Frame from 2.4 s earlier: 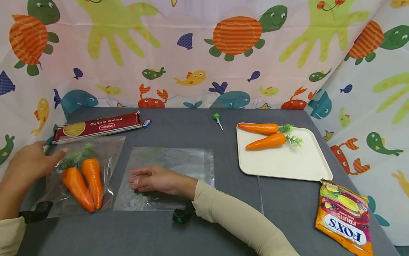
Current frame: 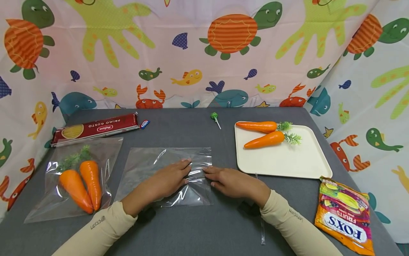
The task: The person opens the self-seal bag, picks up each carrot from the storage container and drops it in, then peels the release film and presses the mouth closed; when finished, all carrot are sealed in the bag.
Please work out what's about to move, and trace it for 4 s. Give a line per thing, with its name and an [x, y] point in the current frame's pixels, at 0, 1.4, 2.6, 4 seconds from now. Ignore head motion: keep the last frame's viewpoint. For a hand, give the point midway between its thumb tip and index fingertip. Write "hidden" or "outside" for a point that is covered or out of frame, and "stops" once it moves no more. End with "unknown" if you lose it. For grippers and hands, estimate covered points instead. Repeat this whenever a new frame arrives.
left hand: [192, 173] [189, 170] [185, 166] [187, 164]
right hand: [209, 178] [212, 178] [213, 173] [279, 134]

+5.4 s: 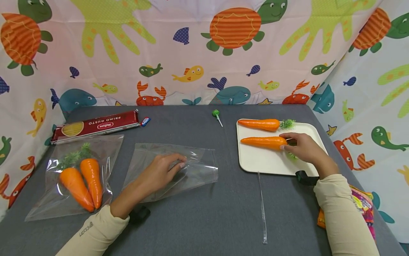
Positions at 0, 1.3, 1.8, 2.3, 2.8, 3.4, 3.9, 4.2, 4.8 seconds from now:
orange toy carrot with green leaves: [267, 143] [248, 153] [235, 161] [219, 168] [206, 172] [201, 176] [201, 179] [199, 180] [199, 176]
right hand: [280, 142] [262, 151] [250, 158] [234, 163] [221, 165] [215, 169] [216, 170] [215, 170] [231, 155]

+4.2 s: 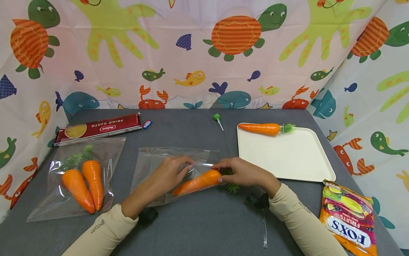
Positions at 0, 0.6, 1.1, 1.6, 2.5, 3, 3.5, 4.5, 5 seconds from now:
orange toy carrot with green leaves: [262, 129] [262, 129] [262, 129] [261, 129] [261, 129] [262, 130] [262, 130] [254, 145] [249, 151]
right hand: [216, 173] [231, 158] [250, 143] [267, 131] [275, 126] [273, 131] [275, 131] [269, 144] [264, 149]

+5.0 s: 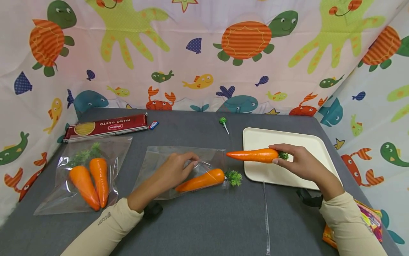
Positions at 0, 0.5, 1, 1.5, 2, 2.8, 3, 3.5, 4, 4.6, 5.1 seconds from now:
orange toy carrot with green leaves: [256, 156] [245, 160] [236, 162] [228, 164] [220, 168] [211, 166] [210, 165] [206, 168] stops
right hand: [271, 154] [261, 158] [252, 160] [243, 161] [234, 165] [224, 164] [223, 163] [221, 164] [219, 164] [224, 164] [235, 168]

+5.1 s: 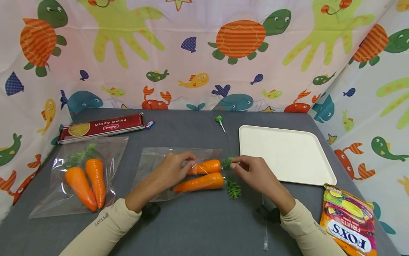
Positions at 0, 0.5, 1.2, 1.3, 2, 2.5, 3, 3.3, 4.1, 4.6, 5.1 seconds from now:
clear self-seal plastic bag: [177, 174] [177, 175] [178, 178] [178, 178] [178, 178] [179, 178] [186, 174] [196, 165] [207, 155] stops
orange toy carrot with green leaves: [202, 183] [202, 183] [202, 183] [202, 183] [202, 183] [204, 182] [211, 175] [219, 165] [229, 158] [228, 162] [228, 163]
orange toy carrot with green leaves: [203, 168] [203, 168] [203, 168] [203, 168] [203, 168] [200, 168] [197, 166] [204, 158] [209, 157] [208, 163] [209, 164]
left hand: [198, 161] [201, 163] [205, 142] [206, 142] [207, 147] [205, 145] [196, 135] [193, 130] [186, 130] [184, 133] [182, 133]
right hand: [232, 165] [227, 191] [227, 189] [228, 191] [219, 196] [220, 196] [230, 183] [238, 169] [255, 148] [253, 145] [255, 143]

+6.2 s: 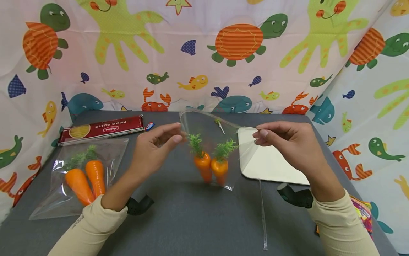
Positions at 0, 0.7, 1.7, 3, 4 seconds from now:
clear self-seal plastic bag: [212, 149] [211, 151] [213, 147] [215, 158] [214, 160]
orange toy carrot with green leaves: [220, 170] [214, 170] [204, 170] [224, 176] [224, 181]
orange toy carrot with green leaves: [204, 165] [195, 166] [188, 166] [200, 172] [200, 175]
left hand: [183, 131] [189, 133] [206, 128] [225, 133] [226, 133]
right hand: [260, 131] [263, 130] [264, 126] [228, 125] [234, 116]

